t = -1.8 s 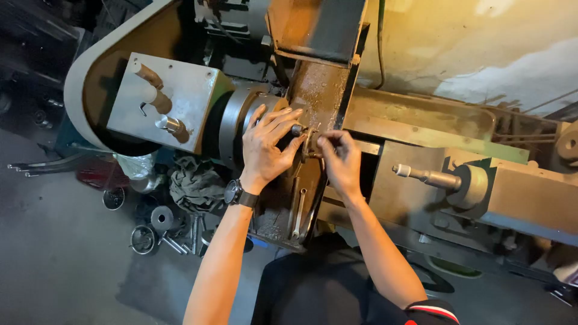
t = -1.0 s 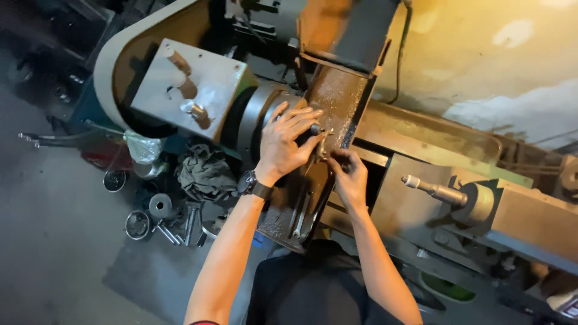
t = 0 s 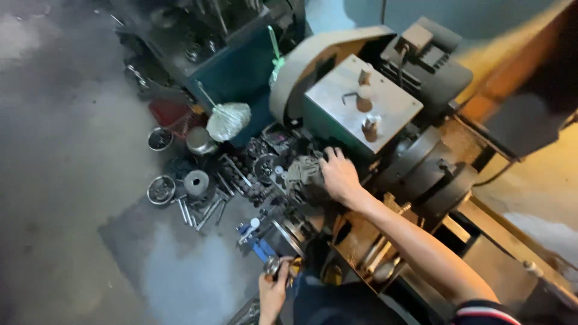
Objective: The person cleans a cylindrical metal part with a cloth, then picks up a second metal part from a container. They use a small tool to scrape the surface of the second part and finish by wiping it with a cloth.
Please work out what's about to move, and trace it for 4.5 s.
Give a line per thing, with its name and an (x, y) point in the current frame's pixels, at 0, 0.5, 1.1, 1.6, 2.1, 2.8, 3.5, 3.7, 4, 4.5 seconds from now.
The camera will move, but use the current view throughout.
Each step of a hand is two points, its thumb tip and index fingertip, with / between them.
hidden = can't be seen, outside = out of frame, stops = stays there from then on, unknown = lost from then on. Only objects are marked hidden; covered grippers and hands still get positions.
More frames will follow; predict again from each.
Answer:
metal connecting rod: (273, 269) (293, 236) (263, 230) (306, 203) (302, 204) (310, 231) (299, 241) (301, 240) hidden hidden
grey cloth rag: (307, 178) (332, 212) (336, 224) (323, 251) (351, 240) (323, 206) (316, 226) (319, 239) (308, 250) (309, 243)
left hand: (286, 264)/(293, 263) (308, 227)/(301, 211) (288, 219)/(284, 217) (330, 224)/(323, 220) (330, 215)/(329, 204) (322, 250)/(311, 241) (303, 268)/(292, 282) (306, 260)/(296, 248) (291, 269)/(289, 254) (290, 250)/(293, 240)
right hand: (326, 172)/(323, 162) (348, 174)/(348, 172) (368, 211)/(375, 205) (336, 227)/(328, 215) (360, 250)/(347, 224) (314, 224)/(321, 200) (311, 231)/(310, 214) (308, 231)/(302, 224) (326, 249)/(316, 227) (340, 248)/(337, 242)

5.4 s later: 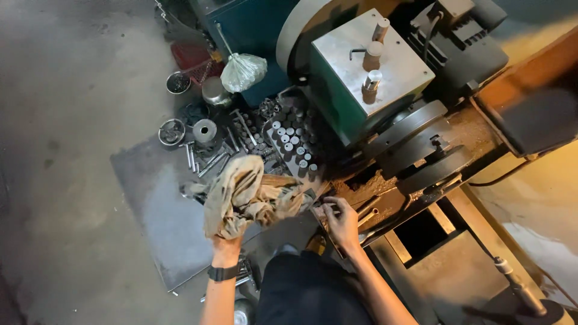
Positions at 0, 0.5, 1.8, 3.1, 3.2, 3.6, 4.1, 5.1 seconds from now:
metal connecting rod: (191, 190) (234, 170) (226, 225) (321, 223) (322, 223) (326, 227) (334, 216) (350, 234)
grey cloth rag: (248, 197) (269, 178) (305, 149) stops
shiny steel cylindrical pin: (372, 82) (372, 82) hidden (345, 232) (347, 234) (354, 236) (359, 218) (372, 242)
roller bearing cage: hidden hidden hidden (328, 224) (329, 225) (332, 228) (339, 212) hidden
left hand: (237, 209)/(254, 203) (238, 177)/(253, 166) (239, 224)/(231, 207) (316, 225)/(326, 201) (316, 227)/(325, 201) (323, 233)/(331, 206) (337, 225)/(333, 198) (344, 242)/(346, 231)
right hand: (324, 207)/(326, 200) (304, 174)/(306, 168) (341, 102)/(339, 68) (334, 236)/(342, 216) (333, 237)/(341, 218) (335, 241)/(340, 222) (346, 227)/(348, 211) (380, 217)/(353, 221)

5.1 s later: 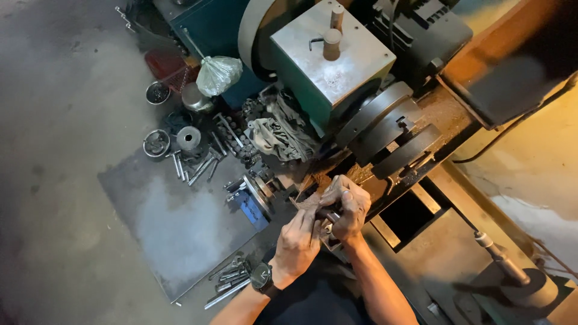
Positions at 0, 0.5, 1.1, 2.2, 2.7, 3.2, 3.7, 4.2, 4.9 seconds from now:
metal connecting rod: (323, 214) (322, 213) (319, 215) (312, 217) (305, 210) (312, 205) (288, 195) (291, 203) (292, 222)
shiny steel cylindrical pin: (333, 217) (330, 214) (323, 212) (319, 216) (313, 204) (320, 201) (297, 194) (296, 201) (304, 212)
left hand: (321, 223)/(321, 212) (317, 222)/(316, 206) (323, 226)/(329, 230) (305, 223)/(303, 216) (299, 214)/(300, 201) (308, 219)/(312, 213) (294, 212)/(300, 198) (292, 212)/(300, 206) (288, 215)/(302, 234)
right hand: (346, 193)/(326, 201) (343, 191)/(329, 200) (334, 193)/(327, 204) (313, 232)/(303, 200) (310, 214)/(306, 193) (317, 215)/(307, 194) (293, 207)/(290, 180) (291, 212)/(284, 191) (300, 222)/(292, 206)

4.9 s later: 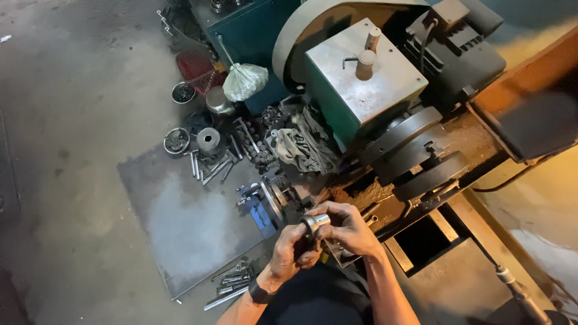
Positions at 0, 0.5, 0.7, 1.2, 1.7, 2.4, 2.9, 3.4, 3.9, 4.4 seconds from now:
metal connecting rod: (308, 229) (291, 228) (299, 234) (290, 218) (287, 218) (296, 225) (298, 214) (307, 215) (307, 217) (319, 213)
shiny steel cylindrical pin: (321, 221) (329, 213) (330, 232) (333, 228) (352, 225) (326, 228) (334, 224) (321, 221) (320, 220) (333, 209)
roller bearing cage: hidden (296, 222) (307, 227) (306, 217) (305, 218) (315, 225) (326, 224) (313, 218) stops
left hand: (305, 222)/(317, 243) (283, 218)/(294, 243) (302, 228)/(309, 247) (308, 225)/(311, 216) (306, 226)/(305, 212) (317, 234)/(314, 221) (295, 219)/(309, 204) (302, 219)/(307, 195) (306, 220)/(310, 200) (308, 209)/(309, 191)
right hand: (317, 230)/(309, 214) (321, 222)/(325, 203) (311, 239)/(309, 214) (317, 241)/(318, 210) (343, 228)/(345, 219) (324, 239)/(326, 218) (331, 230)/(330, 216) (318, 230)/(324, 212) (317, 229)/(320, 212) (331, 215)/(329, 202)

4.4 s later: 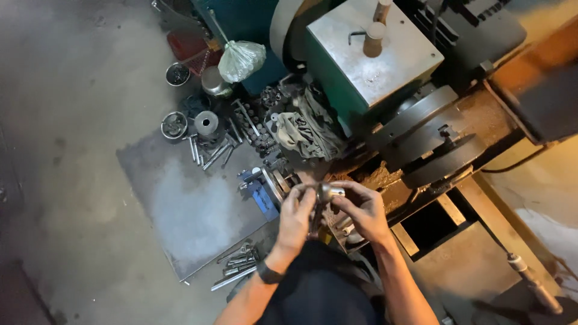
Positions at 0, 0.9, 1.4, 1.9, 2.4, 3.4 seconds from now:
metal connecting rod: (321, 198) (286, 206) (293, 191) (302, 198) (300, 202) (338, 211)
shiny steel cylindrical pin: (335, 193) (321, 194) (322, 197) (317, 201) (315, 203) hidden
left hand: (310, 194)/(310, 176) (292, 207)/(304, 217) (286, 194)/(291, 172) (295, 204)/(299, 179) (294, 206)/(299, 184) (329, 217)/(330, 200)
right hand: (333, 200)/(330, 186) (332, 200)/(316, 191) (319, 206)/(322, 187) (315, 211)/(318, 192) (313, 212)/(315, 195) (360, 189)/(335, 200)

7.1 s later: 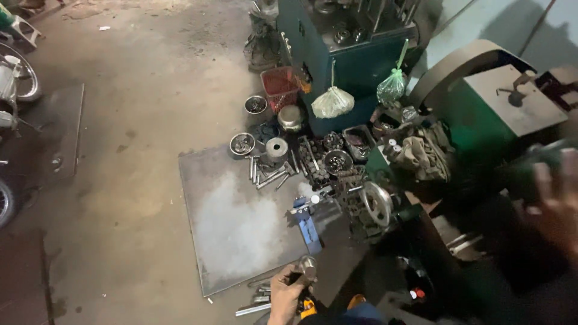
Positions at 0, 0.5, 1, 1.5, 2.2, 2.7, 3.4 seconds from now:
metal connecting rod: (303, 273) (297, 270) (343, 264) (350, 262) (372, 264) (375, 264) (369, 253)
shiny steel cylindrical pin: (309, 265) (307, 269) (356, 267) (363, 263) (381, 262) (383, 263) (372, 246)
hinged sheet-metal machine guard: (533, 203) (514, 193) (525, 169) stops
left hand: (309, 275)/(308, 274) (300, 277)/(297, 274) (341, 275)/(336, 261) (349, 274)/(345, 263) (365, 275)/(365, 262) (370, 279)/(369, 265) (352, 275)/(356, 267)
right hand: (517, 200)/(528, 166) (483, 199)/(484, 174) (352, 274)/(362, 259) (359, 270)/(367, 262) (392, 239)/(380, 253) (405, 242)/(384, 254) (360, 266)/(358, 249)

